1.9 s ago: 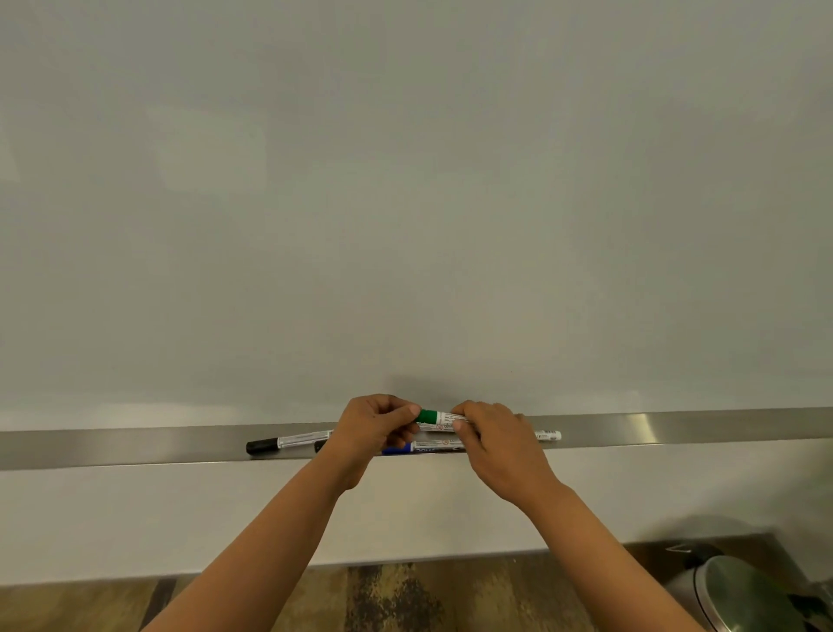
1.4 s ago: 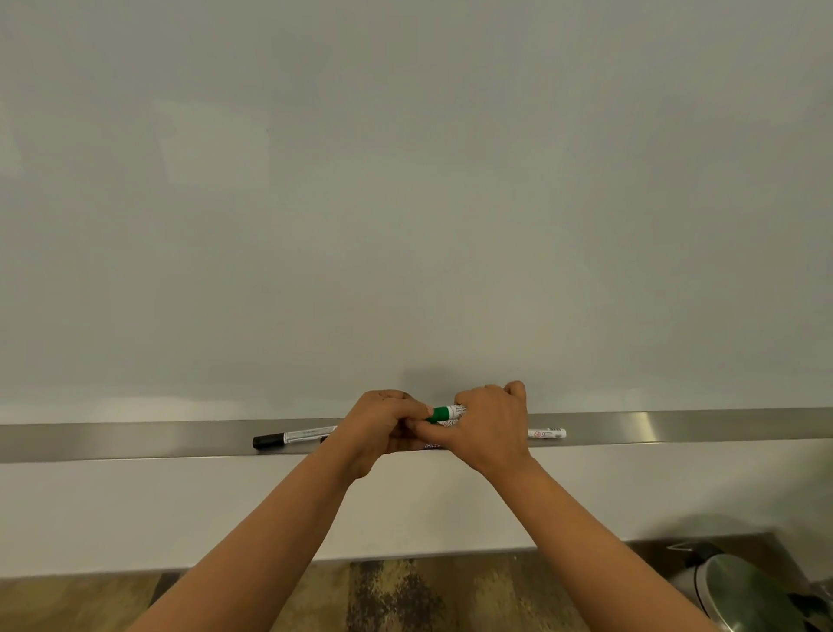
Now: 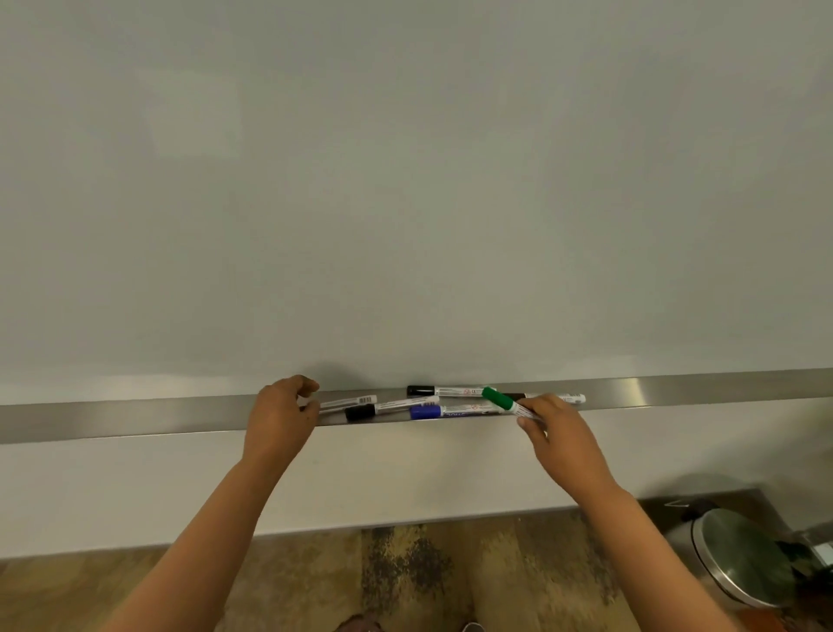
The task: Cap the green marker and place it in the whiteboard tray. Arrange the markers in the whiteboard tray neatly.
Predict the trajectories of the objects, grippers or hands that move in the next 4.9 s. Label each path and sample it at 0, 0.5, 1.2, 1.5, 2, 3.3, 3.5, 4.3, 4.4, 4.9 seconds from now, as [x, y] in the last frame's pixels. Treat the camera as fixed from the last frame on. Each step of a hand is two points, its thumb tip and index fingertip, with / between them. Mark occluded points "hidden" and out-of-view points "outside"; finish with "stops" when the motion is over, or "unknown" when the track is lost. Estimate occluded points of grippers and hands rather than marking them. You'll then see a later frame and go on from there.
green-capped marker: [526, 413] [570, 389] [587, 395] stops
black-capped marker: [328, 404] [331, 403] [338, 402] [334, 403] [325, 405] [224, 421] [224, 420] stops
black-capped marker: [541, 399] [541, 399] [541, 399] [538, 401] [534, 393] [269, 410] [261, 411] [247, 414] stops
left hand: [311, 400]/[314, 386] [310, 407]/[309, 387] [314, 422]/[315, 395] [302, 417]/[301, 399] [287, 416]/[292, 408] [202, 420]/[220, 416] [193, 423]/[199, 423] [189, 422]/[192, 421] [189, 419]/[194, 419] [182, 407]/[189, 401]
right hand: [521, 416]/[515, 401] [570, 392]/[561, 380] [594, 392]/[576, 379] [545, 398]/[539, 389] [537, 397]/[529, 388] [259, 406]/[251, 400] [250, 405]/[240, 402] [248, 410]/[230, 400] [243, 410]/[232, 404] [233, 412]/[238, 413]

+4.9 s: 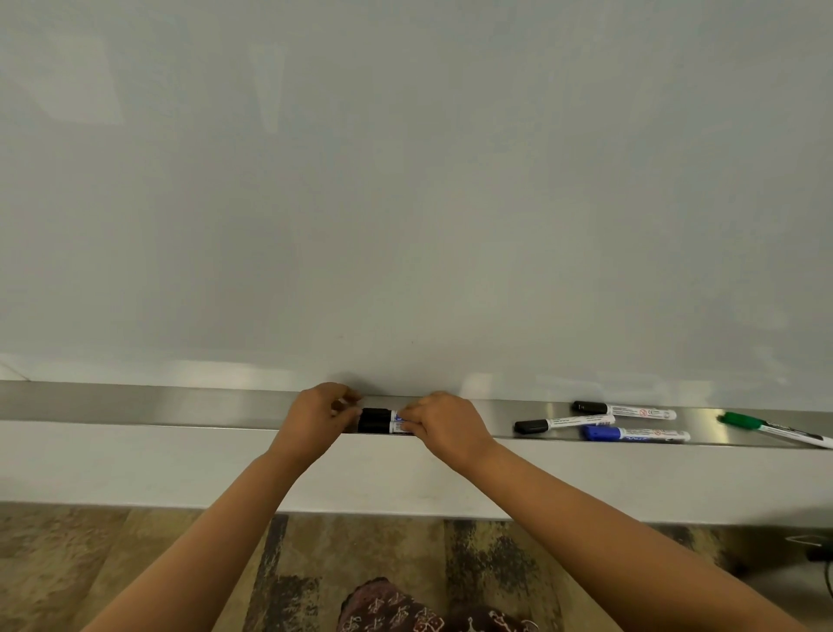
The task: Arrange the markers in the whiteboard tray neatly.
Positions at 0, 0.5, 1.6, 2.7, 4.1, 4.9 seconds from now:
black-capped marker: [407, 427] [407, 427] [397, 428] [373, 427] stops
black-capped marker: [409, 417] [408, 417] [399, 416] [374, 415] stops
black-capped marker: [564, 422] [564, 422] [564, 422] [564, 422] [571, 423] [489, 432]
black-capped marker: [623, 410] [623, 410] [623, 410] [623, 410] [622, 412] [499, 410]
left hand: [355, 405]/[359, 400] [359, 419]/[366, 414] [344, 413]/[348, 404] [319, 413]/[322, 403] [536, 422]/[530, 420] [438, 447]/[444, 445]
right hand: [407, 416]/[404, 416] [410, 418]/[408, 406] [455, 415]/[441, 416] [434, 423]/[418, 418] [653, 411]/[645, 413] [526, 407]/[515, 403]

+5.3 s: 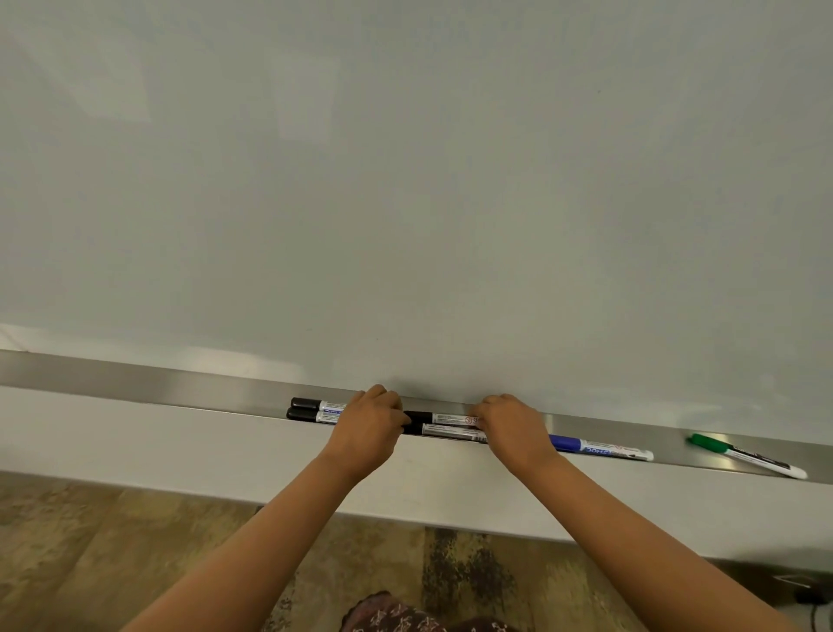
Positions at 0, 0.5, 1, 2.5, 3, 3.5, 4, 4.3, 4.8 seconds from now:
green-capped marker: [747, 457] [747, 457] [747, 457] [747, 457] [747, 457] [747, 457] [740, 456] [704, 445] [580, 418]
blue-capped marker: [600, 450] [600, 450] [600, 450] [600, 450] [600, 450] [600, 450] [595, 449] [564, 446] [538, 443]
black-capped marker: [452, 420] [441, 420] stops
left hand: [396, 413]/[407, 409] [283, 389]/[288, 385] [283, 392]/[289, 398] [285, 394]/[291, 406] [364, 377]/[364, 382] [563, 430]/[556, 414] [590, 448]/[590, 437] [553, 443]/[561, 430] [527, 449]/[530, 423]
right hand: [480, 415]/[471, 419] [471, 416]/[456, 413] [483, 416]/[472, 401] [441, 420]/[428, 405] [485, 417]/[476, 402] [669, 451]/[654, 439] [761, 460]/[751, 456] [727, 446]/[709, 438] [601, 419]/[586, 413]

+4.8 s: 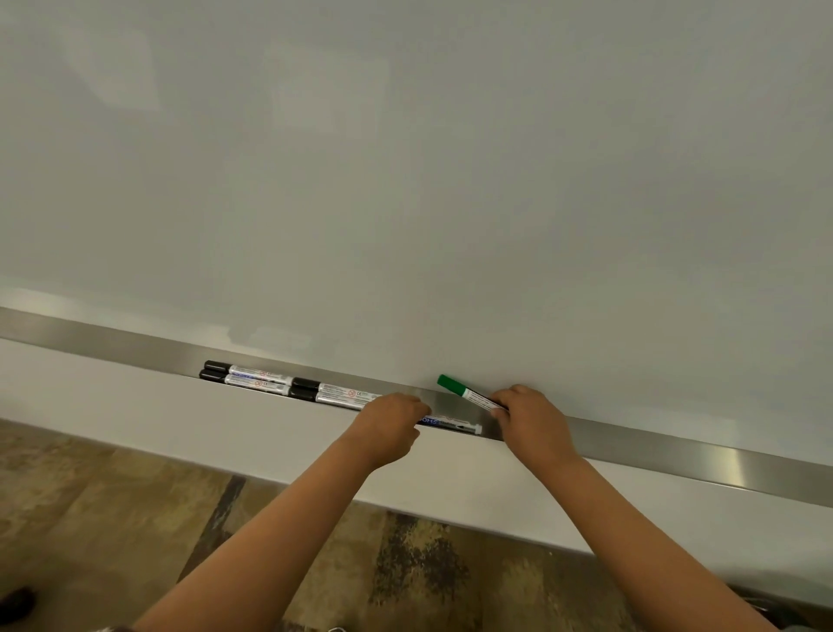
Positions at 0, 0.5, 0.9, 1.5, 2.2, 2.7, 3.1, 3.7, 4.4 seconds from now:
green-capped marker: [479, 400] [444, 408] [434, 408] [432, 406] [431, 405] [432, 410] stops
left hand: [417, 424]/[430, 402] [296, 381]/[304, 361] [307, 393]/[313, 367] [375, 416]/[384, 389] [389, 419]/[391, 397] [386, 421]/[390, 388] [224, 366]/[218, 351] [193, 346]/[187, 340] [196, 347]/[189, 342]
right hand: [494, 401]/[485, 395] [457, 406]/[449, 403] [455, 411]/[438, 405] [428, 412]/[426, 401] [433, 413]/[425, 406] [443, 419]/[423, 398] [523, 432]/[508, 411] [498, 422]/[492, 402] [495, 427]/[491, 403]

